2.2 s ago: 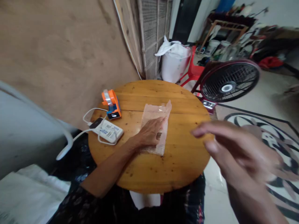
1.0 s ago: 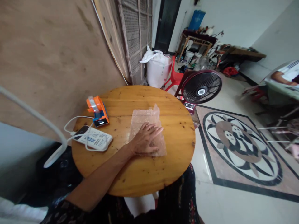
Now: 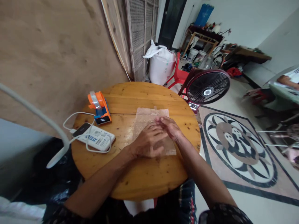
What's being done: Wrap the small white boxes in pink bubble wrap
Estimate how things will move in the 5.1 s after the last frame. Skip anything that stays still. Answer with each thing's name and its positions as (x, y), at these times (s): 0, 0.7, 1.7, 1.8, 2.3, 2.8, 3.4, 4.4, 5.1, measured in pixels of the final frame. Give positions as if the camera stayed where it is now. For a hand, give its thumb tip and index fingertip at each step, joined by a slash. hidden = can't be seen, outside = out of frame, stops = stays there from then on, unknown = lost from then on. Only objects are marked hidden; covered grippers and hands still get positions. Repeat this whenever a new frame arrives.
pink bubble wrap sheet: (153, 129) (153, 133) (153, 133) (153, 133) (153, 133) (153, 133) (154, 124) stops
left hand: (161, 146)/(168, 135) (144, 130)/(149, 120) (145, 129)/(150, 121) (145, 129)/(151, 121) (149, 133)/(155, 123) (149, 132)/(156, 122) (151, 127)/(154, 121) (150, 125)/(147, 126) (150, 127)/(150, 123)
right hand: (160, 117)/(157, 119) (156, 136)/(153, 124) (155, 134)/(154, 123) (155, 134)/(153, 123) (159, 132)/(160, 120) (160, 161)/(158, 147) (163, 138)/(161, 140) (161, 126)/(163, 129) (163, 128)/(159, 127)

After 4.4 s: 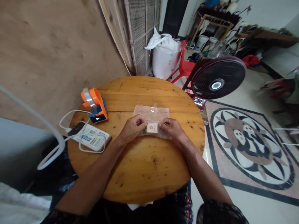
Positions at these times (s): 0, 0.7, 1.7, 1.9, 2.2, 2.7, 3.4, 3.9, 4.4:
left hand: (147, 124)/(144, 125) (147, 126)/(148, 121) (135, 131)/(135, 122) (132, 140)/(127, 131) (137, 132)/(130, 129) (139, 129)/(137, 134) (146, 128)/(144, 130) (149, 132)/(153, 131) (152, 134)/(155, 133)
right hand: (160, 125)/(162, 128) (161, 128)/(157, 127) (152, 137)/(153, 133) (151, 137)/(153, 133) (152, 138)/(154, 133) (152, 138)/(153, 133) (151, 137)/(153, 134) (152, 136)/(152, 133) (155, 137)/(155, 129)

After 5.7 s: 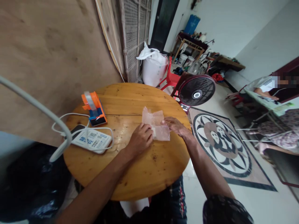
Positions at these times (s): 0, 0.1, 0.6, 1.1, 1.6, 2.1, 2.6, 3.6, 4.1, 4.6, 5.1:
pink bubble wrap sheet: (156, 125) (155, 125) (156, 125) (155, 125) (154, 123) (150, 122) (150, 123) (148, 125) stops
left hand: (152, 134)/(153, 136) (151, 134)/(153, 136) (152, 135)/(153, 136) (151, 135)/(153, 136) (152, 135)/(154, 136) (153, 135)/(153, 136) (147, 133)/(150, 130) (148, 130)/(147, 127) (152, 117)/(148, 120) (148, 119)/(147, 120) (145, 120)/(142, 114)

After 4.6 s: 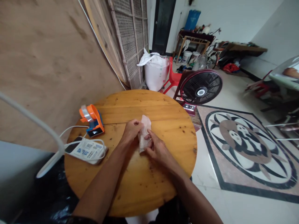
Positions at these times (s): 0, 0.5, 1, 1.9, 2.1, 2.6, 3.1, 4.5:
left hand: (143, 125)/(141, 127) (142, 127)/(139, 120) (141, 126)/(139, 122) (145, 143)/(147, 146) (147, 143)/(146, 148) (146, 143)/(145, 147) stops
right hand: (148, 148)/(146, 129) (148, 145)/(144, 130) (147, 146)/(142, 131) (149, 140)/(145, 128) (153, 128)/(152, 123) (142, 123)/(150, 128) (143, 124)/(147, 126) (145, 132)/(147, 132)

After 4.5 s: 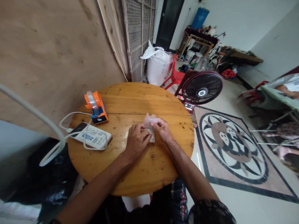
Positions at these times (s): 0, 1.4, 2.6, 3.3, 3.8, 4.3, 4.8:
pink bubble wrap sheet: (150, 128) (150, 135) (148, 139) (150, 139) (152, 124) stops
left hand: (150, 134)/(148, 136) (148, 139)/(149, 137) (145, 140)/(147, 137) (145, 142)/(150, 136) (151, 126)/(148, 125) (153, 123)/(153, 120) (154, 126)/(154, 120)
right hand: (151, 123)/(152, 124) (151, 137)/(152, 138) (152, 144)/(148, 137) (154, 142)/(148, 136) (154, 127)/(150, 122) (152, 125)/(150, 121) (155, 123)/(152, 120)

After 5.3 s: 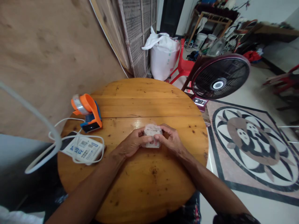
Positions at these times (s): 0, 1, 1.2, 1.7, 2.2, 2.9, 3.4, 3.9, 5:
pink bubble wrap sheet: (152, 136) (151, 135) (151, 135) (151, 135) (149, 134) (147, 130) (145, 131) (147, 129) (149, 131)
left hand: (153, 138)/(155, 135) (153, 139)/(155, 131) (153, 137)/(155, 130) (152, 132)/(153, 127) (149, 127)/(152, 126) (143, 125)/(147, 121) (142, 124)/(146, 121) (142, 127)/(145, 122) (146, 131)/(148, 122)
right hand: (154, 135)/(153, 131) (155, 121)/(154, 123) (155, 125)/(153, 126) (154, 131)/(151, 133) (154, 131)/(149, 131) (152, 136)/(153, 117) (147, 142)/(146, 124) (148, 138)/(148, 124) (151, 137)/(147, 126)

